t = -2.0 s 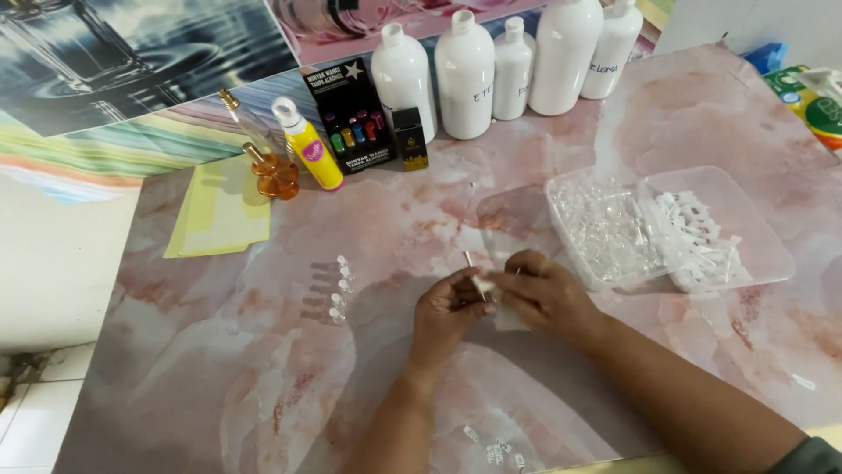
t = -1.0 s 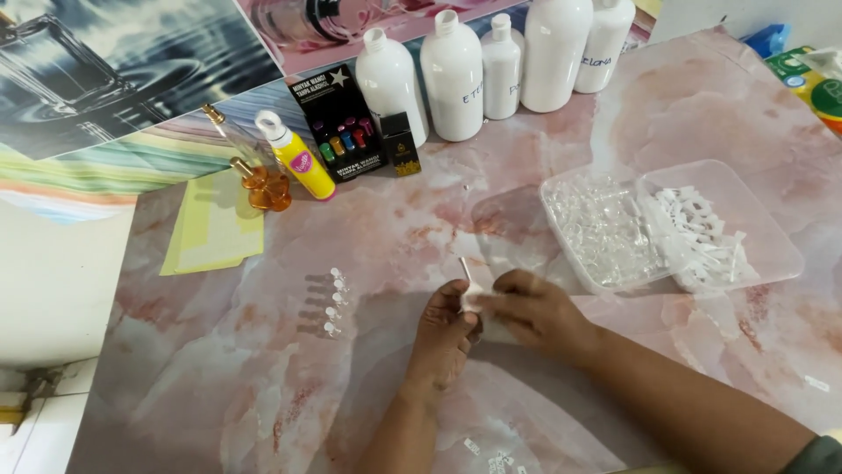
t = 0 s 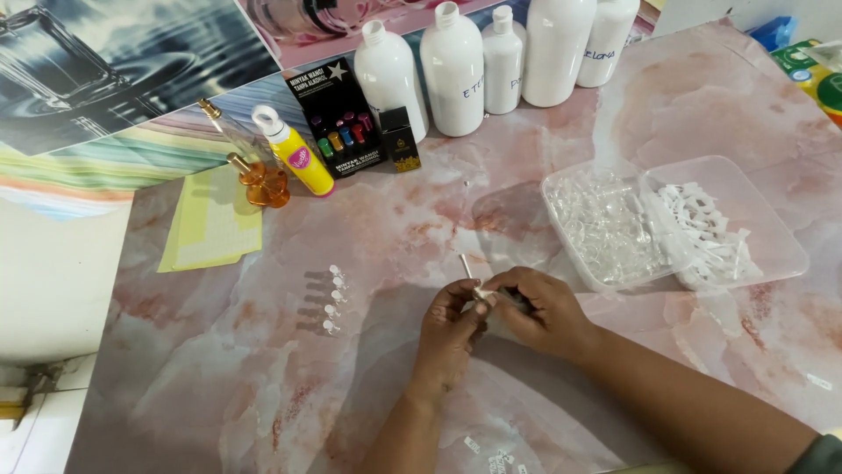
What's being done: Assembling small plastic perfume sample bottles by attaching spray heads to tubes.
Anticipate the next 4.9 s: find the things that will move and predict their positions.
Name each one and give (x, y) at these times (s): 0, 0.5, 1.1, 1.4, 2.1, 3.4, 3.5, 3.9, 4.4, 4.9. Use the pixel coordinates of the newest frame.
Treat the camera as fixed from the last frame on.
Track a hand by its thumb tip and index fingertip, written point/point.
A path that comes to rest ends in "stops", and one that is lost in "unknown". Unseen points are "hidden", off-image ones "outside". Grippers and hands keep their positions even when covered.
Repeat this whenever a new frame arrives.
cream wiping cloth: (484, 295) (474, 289) (483, 302) (487, 301) (482, 305) (529, 347) (532, 341) (532, 335) (565, 312) (565, 312)
clear sample vial: (479, 303) hidden hidden hidden hidden (482, 312) (479, 307) (477, 301) (460, 301) hidden
left hand: (488, 302)/(478, 281) (474, 289)/(474, 267) (480, 299)/(485, 286) (475, 301)/(479, 282) (461, 299)/(475, 281) (487, 313)/(444, 278) (486, 312)/(432, 273) (491, 309)/(428, 260) (467, 305)/(460, 278) (469, 315)/(450, 268)
right hand: (496, 294)/(490, 287) (479, 305)/(471, 287) (488, 312)/(478, 297) (487, 312)/(480, 286) (484, 318)/(481, 290) (495, 297)/(488, 309) (493, 297)/(486, 305) (489, 291)/(489, 294) (501, 295)/(478, 269) (485, 303)/(465, 268)

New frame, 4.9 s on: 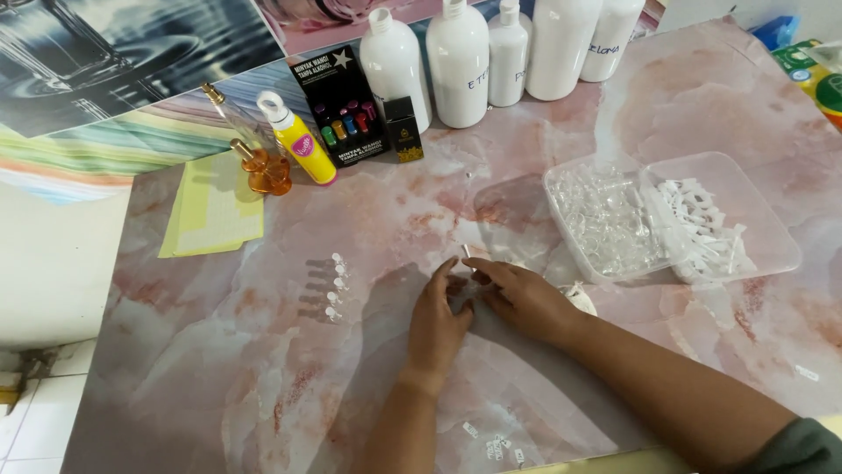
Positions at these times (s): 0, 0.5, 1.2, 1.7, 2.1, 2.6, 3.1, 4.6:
clear sample vial: hidden hidden hidden (469, 287) (475, 285) (481, 284) (486, 293) (492, 298)
white vial stopper: hidden hidden hidden hidden (731, 208) (495, 282) (497, 278) (506, 296)
left hand: (471, 305)/(453, 258) (466, 302)/(445, 253) (716, 234)/(696, 198) (770, 188)/(680, 212) (784, 262)/(753, 207) (498, 293)/(490, 270) (498, 302)/(486, 279) (498, 305)/(492, 287)
right hand: (487, 293)/(469, 258) (485, 295)/(467, 258) (696, 193)/(696, 165) (714, 222)/(707, 202) (725, 210)/(739, 196) (501, 290)/(501, 279) (513, 288)/(511, 273) (512, 292)/(508, 282)

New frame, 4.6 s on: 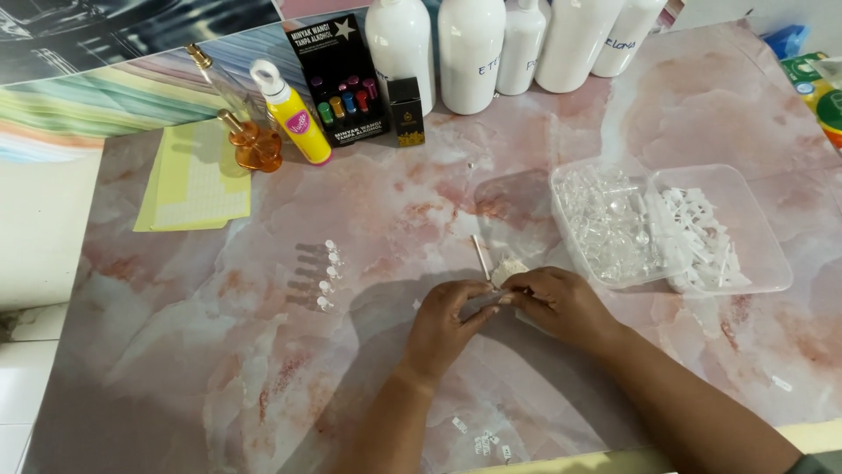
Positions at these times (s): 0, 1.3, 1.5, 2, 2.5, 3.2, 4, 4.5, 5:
clear sample vial: (489, 299) (493, 297) (494, 297) (485, 286) (489, 284) (463, 294) (320, 332) (330, 301) (330, 301)
white vial stopper: (503, 296) (505, 299) (505, 298) (487, 274) (488, 273) (471, 282) (318, 318) (328, 298) (328, 298)
white-capped sample vial: (333, 273) (333, 273) (333, 273) (333, 273) (333, 273) (333, 273) (333, 273) (333, 273) (330, 253)
left hand: (495, 306)/(491, 288) (493, 305)/(491, 286) (495, 305)/(495, 287) (488, 289)/(476, 262) (491, 290)/(482, 268) (469, 299)/(463, 281) (324, 340)/(298, 321) (251, 299)/(279, 256) (292, 233)/(325, 229)
right hand: (509, 293)/(506, 282) (507, 298)/(504, 290) (505, 298)/(506, 294) (502, 302)/(502, 267) (500, 298)/(497, 260) (472, 300)/(474, 256) (337, 333)/(323, 291) (361, 256)/(371, 230) (333, 242)/(347, 220)

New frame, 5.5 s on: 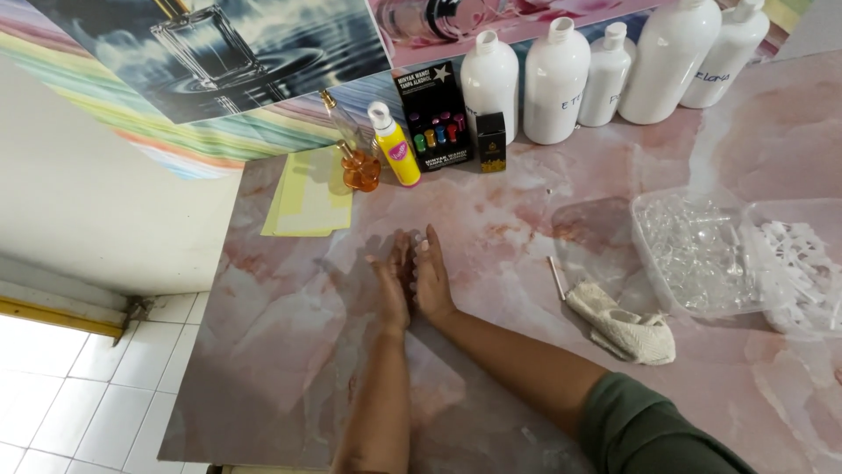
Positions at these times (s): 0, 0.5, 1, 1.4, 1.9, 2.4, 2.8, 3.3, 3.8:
white cotton swab: (556, 278) (556, 278) (556, 278) (556, 278) (556, 278) (556, 278) (547, 279) (535, 280) (556, 271)
clear sample vial: hidden hidden hidden hidden (765, 252) (768, 260) (577, 279) (504, 273) (513, 277)
left hand: (365, 255)/(396, 235) (443, 267)/(448, 235) (572, 300)/(564, 273) (578, 294)/(584, 269) outside/(751, 232) (806, 265)/(744, 230) (598, 277)/(581, 245) (508, 271)/(507, 263) (513, 275)/(511, 262)
right hand: (424, 244)/(432, 226) (486, 267)/(487, 238) (568, 312)/(563, 280) (577, 299)/(568, 284) (768, 288)/(759, 257) (759, 277)/(760, 232) (593, 300)/(593, 259) (549, 288)/(555, 287) (579, 276)/(575, 267)

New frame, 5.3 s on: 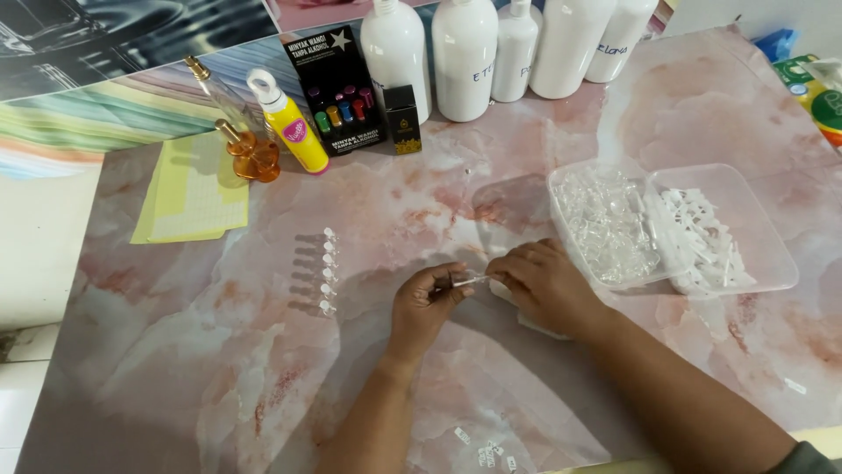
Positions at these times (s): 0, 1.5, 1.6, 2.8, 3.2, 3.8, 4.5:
white cotton swab: (474, 280) (478, 273) (478, 273) (479, 283) (481, 283) (485, 276) (490, 274)
left hand: (474, 287)/(464, 264) (459, 290)/(453, 266) (461, 290)/(454, 266) (478, 297)/(468, 275) (476, 297)/(467, 273) (480, 294)/(469, 271) (475, 299)/(464, 281)
right hand: (499, 270)/(488, 266) (485, 279)/(485, 269) (484, 278)/(481, 266) (492, 265)/(489, 272) (494, 274)/(494, 271) (504, 253)/(500, 269) (508, 252)/(504, 263)

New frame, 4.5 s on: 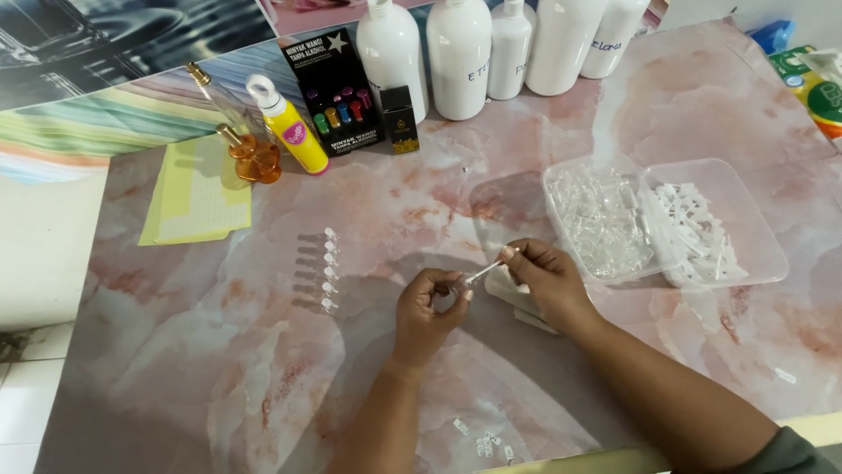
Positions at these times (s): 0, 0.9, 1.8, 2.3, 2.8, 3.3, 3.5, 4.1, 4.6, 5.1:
white cotton swab: (485, 270) (481, 275) (478, 281) (475, 285) (482, 280) (484, 270) (482, 274) (482, 275) (486, 281) (477, 277)
left hand: (471, 294)/(461, 277) (468, 284)/(476, 278) (451, 276)/(471, 301) (444, 278)/(471, 313) (445, 277)/(465, 308) (463, 282)/(471, 277) (478, 293)/(464, 271) (479, 296)/(463, 281) (482, 297)/(466, 282) (475, 291)/(458, 277)
right hand: (503, 248)/(499, 259) (498, 252)/(489, 268) (487, 259)/(481, 273) (489, 276)/(489, 272) (497, 252)/(490, 274) (504, 247)/(496, 262) (496, 254)/(493, 269) (494, 268)/(496, 263) (493, 274)/(496, 269) (489, 263)/(485, 275)

